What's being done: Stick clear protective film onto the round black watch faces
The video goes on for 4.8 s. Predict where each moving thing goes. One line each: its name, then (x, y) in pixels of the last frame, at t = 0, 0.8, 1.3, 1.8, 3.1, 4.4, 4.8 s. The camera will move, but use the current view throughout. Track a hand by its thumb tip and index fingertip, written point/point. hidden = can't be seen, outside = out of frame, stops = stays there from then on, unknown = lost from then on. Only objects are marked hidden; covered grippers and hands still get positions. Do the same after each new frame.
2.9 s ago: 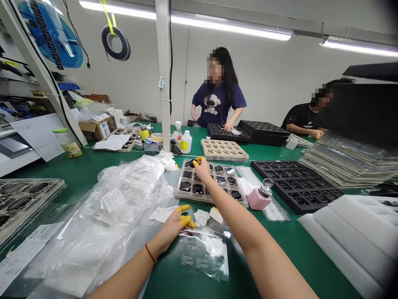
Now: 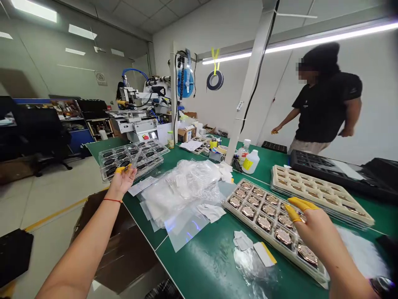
round black-faced watch: (307, 254) (307, 254) (307, 254) (310, 245) (244, 243) (241, 227) (239, 217)
clear tray of black watches: (134, 158) (132, 163) (163, 160) stops
clear printed protective film sheet: hidden hidden (152, 157) (242, 250) stops
small white wiping cloth: (243, 241) (243, 241) (243, 241) (243, 241) (243, 241) (250, 236) hidden
left hand: (126, 168)/(129, 163) (138, 166)/(143, 167) (155, 165)/(157, 163) (238, 243)/(247, 234) (244, 271)/(251, 254) (244, 249)/(242, 232) (242, 236)/(238, 220)

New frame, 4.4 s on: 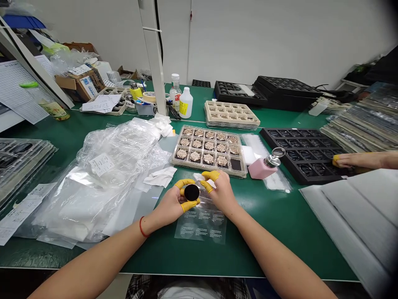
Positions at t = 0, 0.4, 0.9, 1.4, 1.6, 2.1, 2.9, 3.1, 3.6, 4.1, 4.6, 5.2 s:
round black-faced watch: (192, 193) (186, 185) (187, 188) (178, 177) (179, 178) (191, 190) (191, 197) (191, 197) (192, 198) (192, 198) (191, 195) (189, 195)
white scraper card with yellow edge: hidden hidden (212, 181) hidden hidden hidden hidden hidden hidden hidden (214, 178) (194, 190)
left hand: (200, 201)/(194, 184) (195, 193)/(188, 176) (196, 197)/(190, 179) (185, 186)/(178, 168) (185, 186)/(180, 169) (197, 198)/(193, 181) (201, 206)/(200, 186) (201, 206)/(199, 185) (201, 207)/(200, 187) (201, 206)/(200, 188) (199, 203)/(196, 185) (197, 203)/(197, 186)
right hand: (203, 180)/(202, 177) (206, 201)/(197, 187) (201, 213)/(188, 200) (214, 182)/(211, 174) (216, 182)/(213, 173) (210, 183)/(212, 187) (197, 189)/(197, 194) (197, 190)/(198, 194) (197, 190)/(196, 194) (196, 190)/(196, 194) (216, 181)/(216, 183) (200, 191)/(198, 192)

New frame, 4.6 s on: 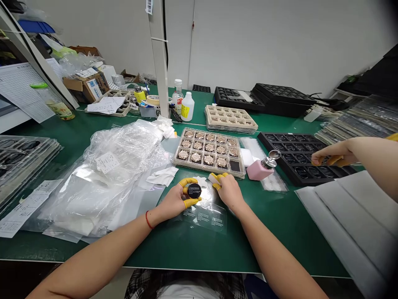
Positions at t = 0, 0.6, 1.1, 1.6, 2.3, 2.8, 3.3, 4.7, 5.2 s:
round black-faced watch: (194, 191) (192, 192) (194, 193) (189, 186) (236, 163) (235, 164) stops
round black-faced watch: (222, 162) (222, 162) (222, 162) (222, 162) (222, 162) (222, 163) (191, 196) (190, 187) (190, 185)
white scraper card with yellow edge: (214, 179) (196, 187) (204, 183) (200, 189) (212, 183) stops
small white wiping cloth: hidden hidden hidden hidden (200, 182) (200, 182) hidden (184, 195) (196, 177)
left hand: (201, 200)/(198, 183) (199, 200)/(199, 184) (201, 202)/(199, 184) (197, 194)/(194, 179) (199, 200)/(202, 187) (198, 195)/(198, 183) (201, 206)/(201, 178) (195, 198)/(195, 182) (194, 193)/(192, 178)
right hand: (216, 181)/(216, 183) (202, 189)/(200, 191) (208, 185)/(202, 184) (208, 190)/(201, 187) (240, 162)/(238, 158) (220, 163)/(223, 160) (199, 194)/(195, 190) (192, 194)/(186, 195) (211, 178)/(208, 176)

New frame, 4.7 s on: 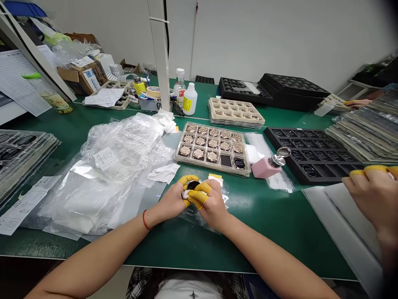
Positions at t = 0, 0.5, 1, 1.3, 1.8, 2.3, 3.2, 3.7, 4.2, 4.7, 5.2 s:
round black-faced watch: (193, 188) (192, 185) (197, 190) (197, 194) (197, 195) (197, 194) (197, 191) (194, 191) (195, 190) (198, 194) (192, 186)
white scraper card with yellow edge: (215, 179) (215, 179) hidden hidden hidden hidden (213, 179) (200, 190) (197, 191) (203, 183) (194, 198)
small white wiping cloth: (186, 194) (198, 176) stops
left hand: (197, 198)/(197, 181) (196, 192)/(194, 176) (201, 199)/(200, 181) (203, 203)/(204, 184) (204, 204)/(204, 186) (204, 204)/(204, 185) (203, 201)/(200, 183) (202, 201)/(201, 183) (200, 200)/(201, 185) (204, 204)/(204, 186) (197, 197)/(196, 179)
right hand: (194, 193)/(188, 195) (215, 177)/(211, 174) (213, 183)/(214, 186) (203, 188)/(202, 190) (204, 189)/(202, 191) (204, 189)/(202, 191) (215, 184)/(215, 176) (203, 193)/(198, 191) (205, 194)/(199, 191) (212, 186)/(204, 184) (206, 199)/(193, 199)

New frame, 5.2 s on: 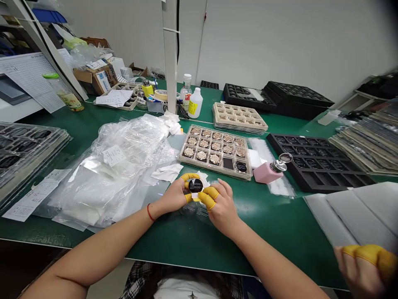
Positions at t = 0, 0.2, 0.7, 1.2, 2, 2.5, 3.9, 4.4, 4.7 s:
round black-faced watch: (195, 185) (195, 183) (197, 189) (210, 178) (228, 163) stops
round black-faced watch: (215, 159) (215, 159) (215, 159) (215, 158) (196, 192) (196, 187) (196, 187) (199, 185) (195, 180)
white scraper card with yellow edge: (197, 197) (199, 193) (211, 185) (220, 179) stops
small white wiping cloth: (203, 176) (203, 176) (203, 176) (203, 176) (208, 190) (204, 176) (196, 188) (201, 177) (205, 174)
left hand: (200, 196)/(199, 179) (200, 195)/(199, 178) (204, 198)/(204, 176) (203, 197)/(203, 179) (205, 202)/(206, 176) (202, 198)/(204, 181) (202, 195)/(201, 180) (205, 194)/(202, 180) (201, 188)/(196, 176)
right hand: (208, 198)/(195, 197) (209, 194)/(200, 191) (205, 182)/(203, 171) (216, 158)/(218, 158) (199, 189)/(197, 189) (204, 177)/(202, 174) (200, 187)/(197, 188) (206, 179)/(201, 179) (211, 174)/(207, 169)

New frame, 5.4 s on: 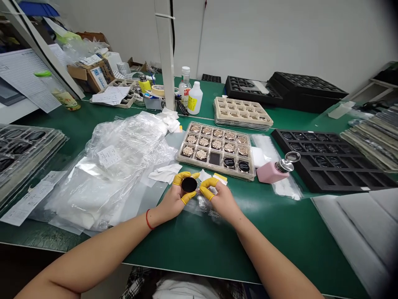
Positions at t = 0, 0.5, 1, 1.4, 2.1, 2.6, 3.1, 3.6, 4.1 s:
round black-faced watch: (189, 184) (199, 196) (199, 195) (199, 196) (197, 195) (198, 196) (198, 196) (198, 194) (197, 191)
white scraper card with yellow edge: (220, 179) (220, 179) (220, 179) (220, 179) (220, 179) (220, 179) (220, 179) (220, 180) (205, 194)
left hand: (195, 193)/(191, 177) (203, 206)/(204, 189) (204, 206)/(205, 188) (204, 206)/(205, 188) (204, 204)/(204, 189) (203, 205)/(205, 189) (204, 205)/(204, 189) (206, 203)/(202, 187) (201, 202)/(200, 185)
right hand: (202, 189)/(201, 191) (208, 186)/(209, 189) (203, 190)/(204, 194) (205, 190)/(205, 193) (205, 189)/(204, 192) (205, 191)/(204, 194) (205, 190)/(204, 192) (222, 185)/(223, 185) (201, 197)/(196, 195)

